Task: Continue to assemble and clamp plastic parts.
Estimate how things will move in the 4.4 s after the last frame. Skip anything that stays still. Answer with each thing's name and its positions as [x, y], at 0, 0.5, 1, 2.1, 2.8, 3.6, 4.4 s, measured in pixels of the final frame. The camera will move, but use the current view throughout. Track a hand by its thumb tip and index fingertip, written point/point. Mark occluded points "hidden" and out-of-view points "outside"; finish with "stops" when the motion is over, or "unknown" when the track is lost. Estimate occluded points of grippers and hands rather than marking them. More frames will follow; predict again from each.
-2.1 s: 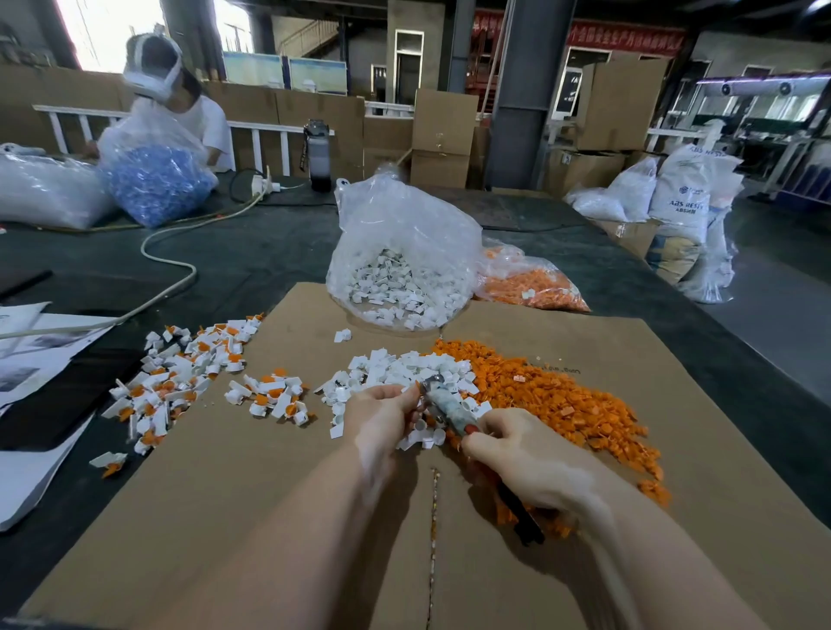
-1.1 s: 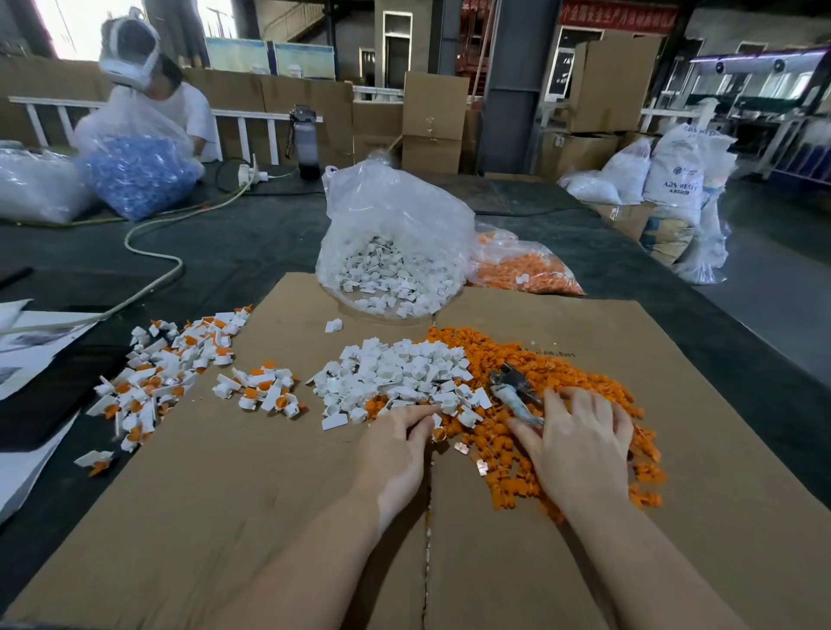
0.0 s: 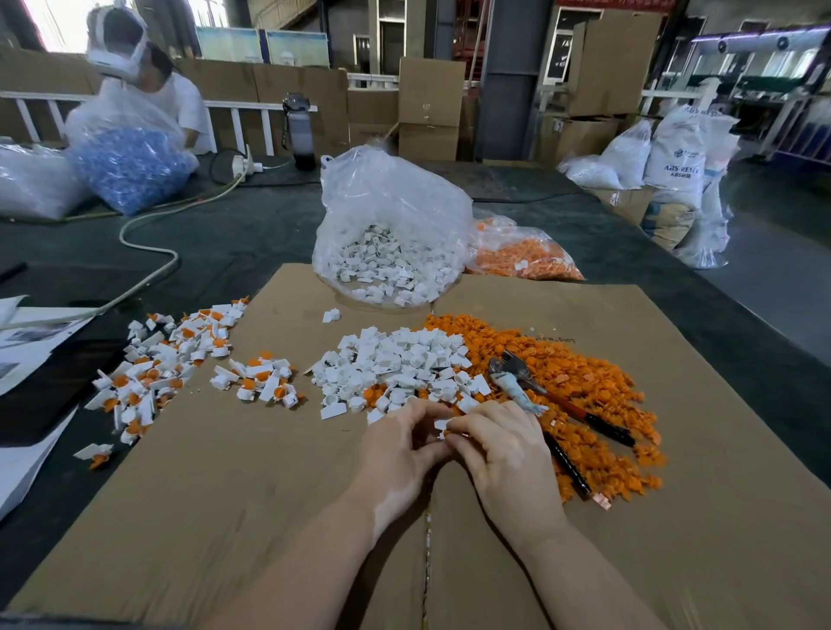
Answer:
small white-and-orange plastic clip: [441, 425] [360, 394] hidden hidden hidden hidden hidden
small white plastic part: hidden hidden hidden [415, 407] [440, 415] [448, 422] [442, 415]
left hand: [460, 439]/[458, 414] [374, 389]/[379, 380] [292, 372]/[288, 343] [423, 403]/[418, 392] [448, 414]/[448, 400] [452, 428]/[451, 429] [442, 415]/[449, 414]
right hand: [453, 437]/[455, 432] [476, 415]/[477, 417] [476, 430]/[478, 421] [471, 428]/[470, 433] [471, 425]/[471, 423] [464, 440]/[477, 451] [452, 437]/[454, 407]

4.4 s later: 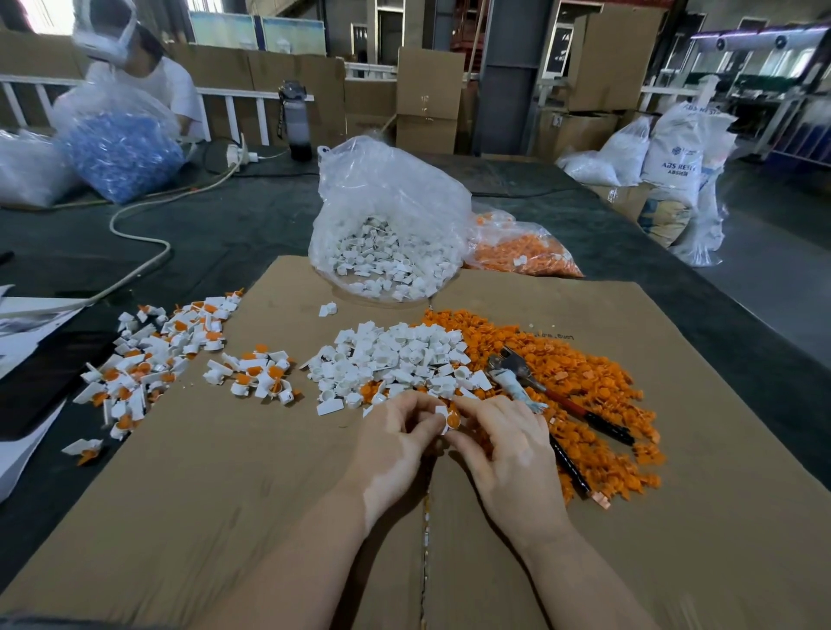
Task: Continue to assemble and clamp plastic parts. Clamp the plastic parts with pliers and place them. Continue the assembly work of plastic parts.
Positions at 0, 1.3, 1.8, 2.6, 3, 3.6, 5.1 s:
pliers with taped red-and-black handles: [547, 405] [545, 403] [485, 418] [481, 427] [493, 421] [551, 397] [558, 403]
small white plastic part: [441, 412] [435, 404] [421, 382] [417, 386] [419, 388] [445, 406] hidden
left hand: [441, 412]/[448, 411] [447, 405]/[439, 404] [432, 389]/[430, 388] [425, 392]/[428, 392] [428, 391]/[429, 390] [434, 396]/[449, 379] [271, 358]/[276, 335]
right hand: [451, 435]/[453, 404] [520, 404]/[556, 387] [476, 407]/[480, 432] [457, 419]/[481, 444] [472, 413]/[491, 424] [497, 409]/[501, 376] [485, 445]/[493, 442]

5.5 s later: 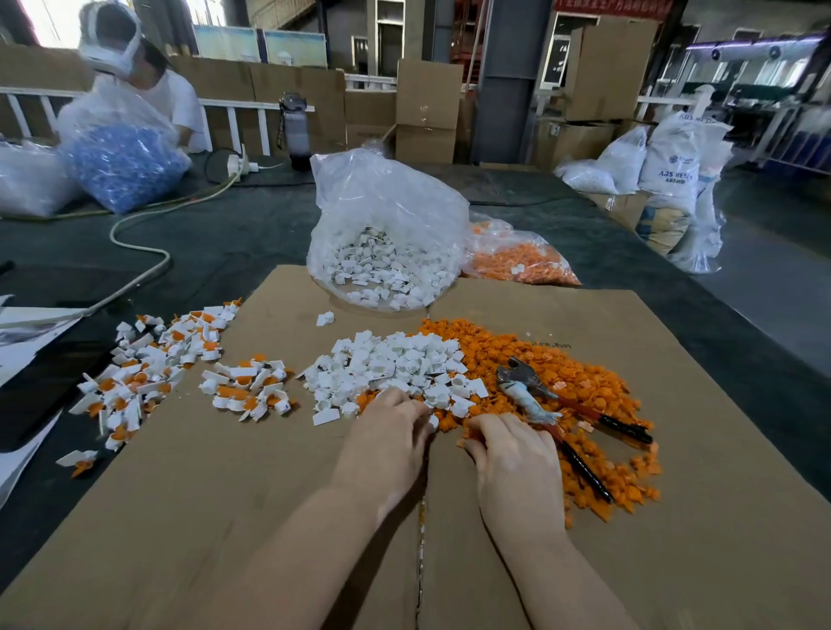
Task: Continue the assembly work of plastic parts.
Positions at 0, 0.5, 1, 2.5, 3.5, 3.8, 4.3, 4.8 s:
small white plastic part: [432, 421] [436, 426] [444, 426] [446, 420] [446, 418] [448, 422] [453, 426] [441, 419]
left hand: [433, 404]/[432, 390] [431, 416]/[436, 389] [446, 412]/[452, 412] [442, 415]/[443, 414] [445, 417]/[444, 418] [450, 426]/[449, 430] [451, 423]/[456, 425] [442, 419]/[445, 415]
right hand: [474, 452]/[474, 440] [473, 440]/[472, 423] [474, 435]/[469, 423] [470, 448]/[475, 447] [466, 436]/[471, 438] [464, 438]/[476, 450] [465, 442]/[474, 456] [448, 436]/[463, 435]

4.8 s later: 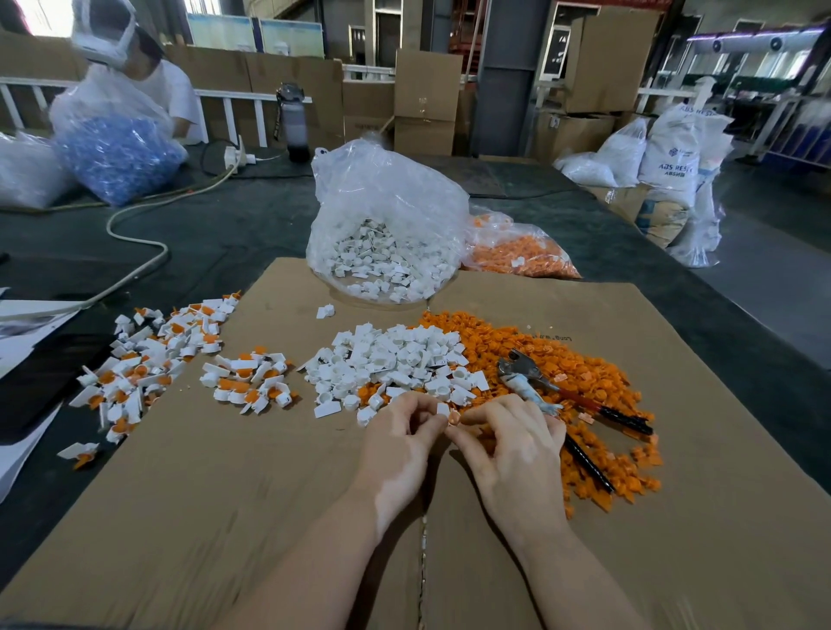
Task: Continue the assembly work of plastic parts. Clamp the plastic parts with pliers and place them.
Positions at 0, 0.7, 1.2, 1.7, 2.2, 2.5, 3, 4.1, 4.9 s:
pliers with taped red-and-black handles: [556, 405] [556, 405] [556, 405] [556, 405] [553, 405] [555, 403] [492, 396] [529, 395] [543, 406]
small white plastic part: [443, 410] [442, 412] [443, 413] [444, 413] [439, 406] [436, 401] [421, 363] [425, 397] [430, 416]
small orange plastic part: [453, 420] [455, 419] [455, 418] [456, 418] [452, 414] [450, 408] hidden [432, 406] hidden
left hand: [443, 411]/[446, 407] [448, 410]/[455, 397] [449, 412]/[454, 400] [449, 412]/[454, 397] [444, 406]/[450, 397] [445, 398]/[449, 392] [429, 363]/[430, 353] [422, 394]/[430, 376] [427, 407]/[439, 395]
right hand: [449, 428]/[464, 427] [455, 426]/[462, 428] [456, 425]/[455, 413] [452, 429]/[450, 412] [520, 389]/[541, 367] [539, 403]/[567, 395] [470, 393]/[500, 425] [497, 389]/[534, 391] [435, 434]/[440, 432]

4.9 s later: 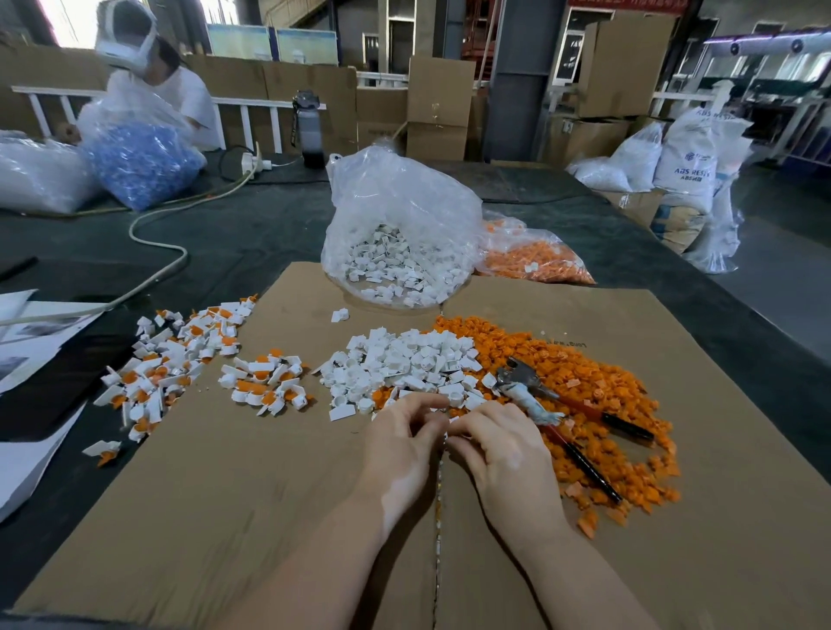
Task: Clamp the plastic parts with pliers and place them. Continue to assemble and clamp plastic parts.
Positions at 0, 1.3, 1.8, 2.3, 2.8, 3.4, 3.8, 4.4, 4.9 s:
left hand: [441, 412]/[453, 400] [445, 421]/[450, 403] [281, 373]/[286, 357] [428, 406]/[417, 396] [463, 416]/[469, 403] [447, 410]/[457, 393] [451, 417]/[454, 410] [450, 418]/[448, 415] [448, 422]/[451, 420]
right hand: [450, 439]/[454, 437] [467, 430]/[470, 424] [491, 437]/[488, 425] [478, 448]/[486, 445] [472, 434]/[473, 424] [476, 424]/[473, 417] [473, 424]/[468, 416] [470, 434]/[481, 443] [471, 441]/[483, 453]

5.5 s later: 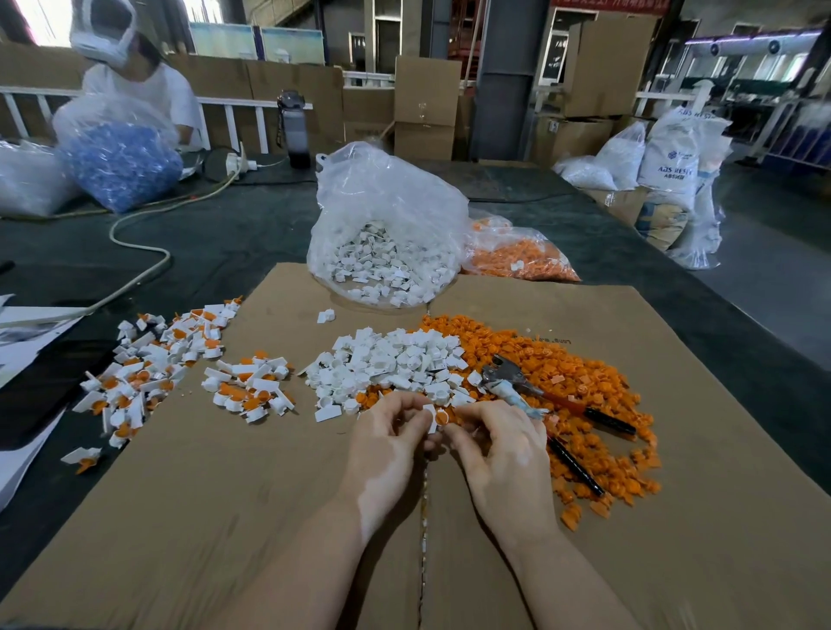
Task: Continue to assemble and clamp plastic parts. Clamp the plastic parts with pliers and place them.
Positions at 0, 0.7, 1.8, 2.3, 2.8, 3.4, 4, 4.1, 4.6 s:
pliers with taped red-and-black handles: [543, 409] [543, 409] [543, 409] [543, 409] [538, 408] [490, 387] [463, 409] [464, 411] [524, 404]
small white plastic part: [430, 414] [435, 413] [437, 414] [437, 414] [433, 406] [414, 367] [403, 368] [403, 370] [420, 399]
left hand: [428, 411]/[434, 405] [439, 417]/[440, 406] [443, 420]/[444, 408] [442, 420]/[443, 408] [437, 410]/[437, 402] [421, 369]/[415, 364] [405, 371]/[399, 369] [406, 374]/[400, 369] [416, 402]/[423, 390]
right hand: [449, 430]/[455, 418] [444, 434]/[455, 439] [442, 434]/[446, 414] [441, 435]/[445, 413] [517, 400]/[554, 392] [477, 373]/[498, 410] [434, 393]/[455, 438] [432, 394]/[456, 435] [484, 392]/[522, 387]

